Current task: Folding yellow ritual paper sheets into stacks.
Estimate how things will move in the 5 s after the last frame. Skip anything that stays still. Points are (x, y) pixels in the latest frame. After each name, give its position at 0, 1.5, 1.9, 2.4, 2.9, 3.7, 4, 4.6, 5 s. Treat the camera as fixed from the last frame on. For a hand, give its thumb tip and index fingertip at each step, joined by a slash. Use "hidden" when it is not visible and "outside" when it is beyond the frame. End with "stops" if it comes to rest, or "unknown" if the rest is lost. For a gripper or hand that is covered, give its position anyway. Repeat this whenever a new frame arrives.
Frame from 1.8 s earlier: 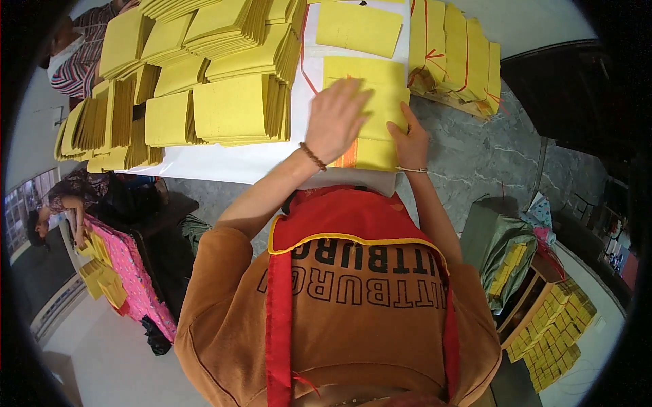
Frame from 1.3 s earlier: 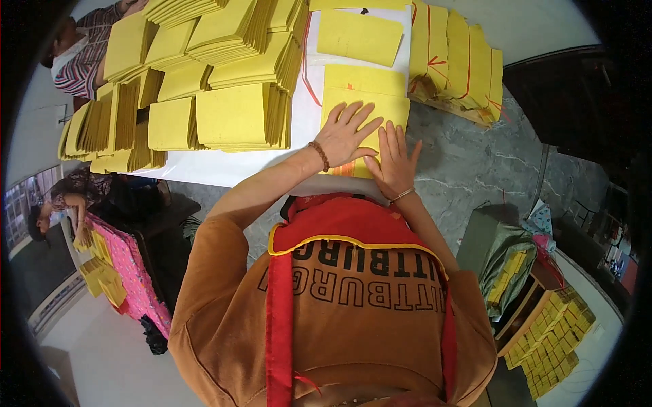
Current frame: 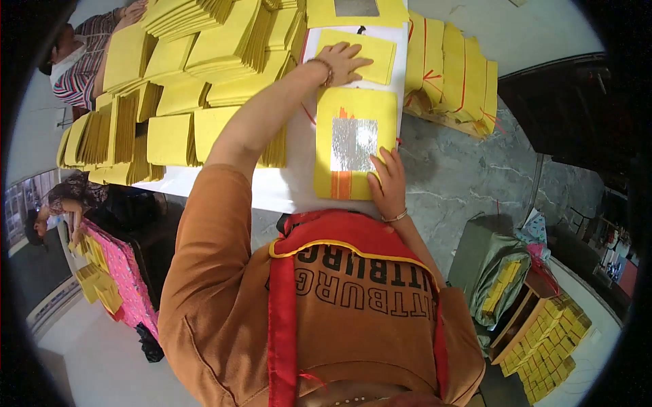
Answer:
left hand: (358, 78)/(370, 60) (337, 190)/(354, 186) (334, 195)/(351, 183) (332, 173)/(332, 166) (316, 163)/(335, 145) (327, 152)/(321, 155) (329, 152)/(323, 140) (363, 171)/(370, 147) (351, 168)/(366, 148)
right hand: (371, 174)/(373, 157) (382, 182)/(377, 168) (382, 177)/(379, 166) (383, 176)/(381, 160) (387, 168)/(388, 159) (379, 161)/(393, 139) (378, 161)/(390, 138) (363, 185)/(374, 157) (376, 175)/(382, 151)

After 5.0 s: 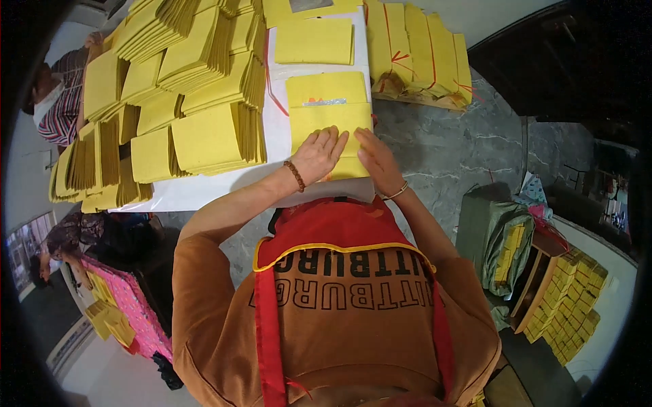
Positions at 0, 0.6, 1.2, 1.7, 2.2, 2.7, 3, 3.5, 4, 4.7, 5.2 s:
yellow ritual paper sheets: (330, 129) (316, 39) (318, 42) stops
yellow ritual paper sheets: hidden (331, 126) (331, 126) (331, 126) (331, 125) (332, 122) (332, 121) (332, 120) (333, 143) (336, 130) (335, 130)
left hand: (332, 155)/(342, 132) (311, 50)/(327, 34) (329, 63)/(328, 39) (332, 171)/(334, 145) (325, 165)/(325, 161) (321, 157)/(322, 156) (320, 156)/(323, 157) (321, 156)/(324, 155) (295, 168)/(314, 159) (309, 140)/(308, 137) (308, 136)/(294, 109)
right hand: (357, 156)/(360, 133) (362, 152)/(367, 131) (357, 153)/(357, 135) (356, 150)/(352, 141) (372, 132)/(360, 129) (375, 130)/(360, 129) (377, 128)/(361, 129) (363, 153)/(358, 136) (370, 168)/(366, 161) (356, 142)/(364, 121) (353, 140)/(359, 122)

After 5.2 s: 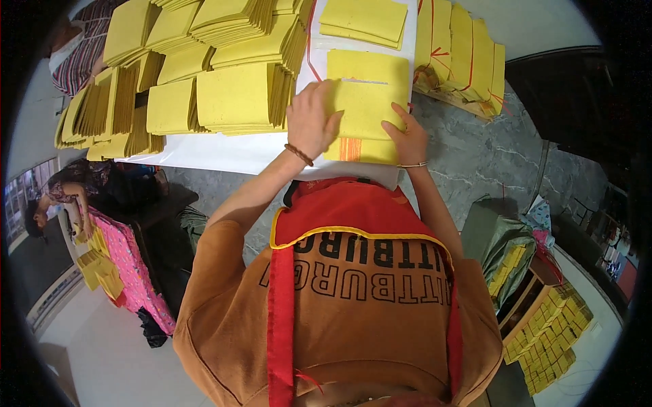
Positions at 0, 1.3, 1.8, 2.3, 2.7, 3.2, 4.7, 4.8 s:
yellow ritual paper sheets: (368, 110) (365, 7) (362, 21) (362, 14) stops
left hand: (339, 111)/(329, 81) (354, 14)/outside (347, 38)/(367, 18) (353, 103)/(366, 83) (348, 156)/(355, 139) (347, 131)/(346, 132) (340, 115)/(336, 114) (337, 113)/(335, 113)
right hand: (383, 124)/(392, 107) (413, 136)/(412, 116) (393, 137)/(392, 123) (387, 132)/(386, 121) (391, 129)/(387, 120) (413, 126)/(393, 122) (388, 124)/(397, 109) (389, 122)/(400, 105)

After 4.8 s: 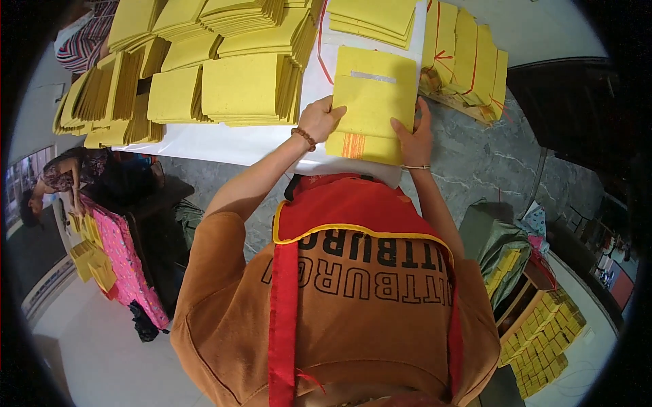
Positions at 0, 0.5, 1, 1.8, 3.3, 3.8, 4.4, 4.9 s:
yellow ritual paper sheets: (374, 108) (376, 107) (374, 108) (376, 2) (372, 12) stops
left hand: (343, 108)/(341, 109) (364, 111)/(364, 82) (375, 140)/(386, 110) (360, 7)/outside (357, 138)/(355, 132) (354, 128)/(353, 126) (354, 123)/(354, 121) (347, 132)/(352, 87)
right hand: (395, 120)/(406, 104) (394, 119)/(406, 104) (370, 142)/(387, 115) (417, 135)/(413, 126) (409, 117)/(395, 115) (411, 116)/(396, 114) (397, 131)/(396, 114) (397, 127)/(399, 110)

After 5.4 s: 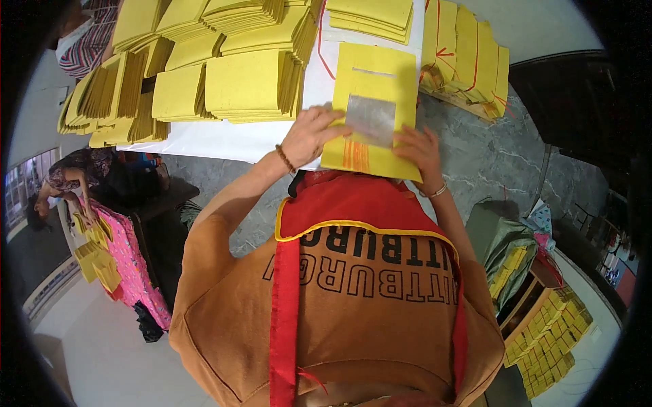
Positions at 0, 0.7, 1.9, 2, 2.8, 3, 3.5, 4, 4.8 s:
yellow ritual paper sheets: (372, 120) (372, 112) (368, 115) (369, 114) outside (368, 8) stops
left hand: (329, 134)/(350, 127) (345, 111)/(339, 113) (368, 139)/(378, 113) (367, 141)/(377, 114) (358, 1)/outside (352, 24)/(376, 7) (360, 28)/(380, 2) (349, 150)/(363, 125) (352, 123)/(350, 123)
right hand: (397, 161)/(396, 149) (392, 131)/(401, 113) (369, 161)/(379, 132) (369, 160)/(379, 132) (420, 128)/(409, 122) (415, 130)/(410, 123) (386, 134)/(386, 123) (405, 119)/(397, 114) (413, 116)/(397, 116)

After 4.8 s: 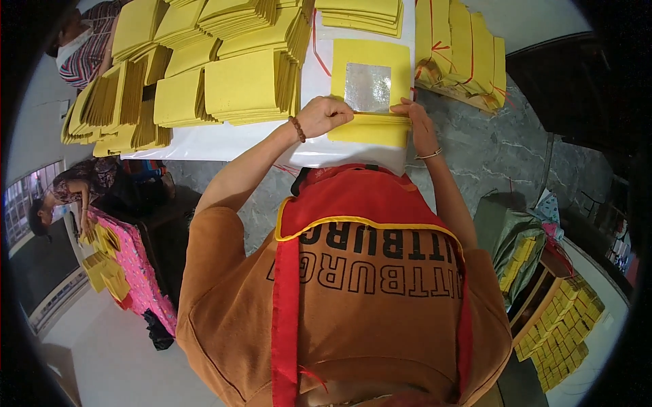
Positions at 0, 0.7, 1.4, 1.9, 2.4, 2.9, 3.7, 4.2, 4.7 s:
yellow ritual paper sheets: (370, 86) (370, 85) (373, 105) (373, 105) (372, 101) (368, 99) (366, 96) outside (358, 6)
left hand: (350, 118)/(349, 118) (349, 114)/(350, 116) (331, 125)/(347, 116) (343, 112)/(340, 112) (341, 103)/(336, 106) (376, 129)/(384, 99) (367, 118)/(380, 99) outside (350, 21)/(368, 5)
right hand: (411, 108)/(395, 109) (409, 112)/(401, 105) (409, 140)/(408, 127) (392, 121)/(397, 106) (393, 110)/(403, 94) (389, 108)/(398, 94) (403, 122)/(400, 104) (428, 126)/(417, 114) (407, 120)/(405, 113)

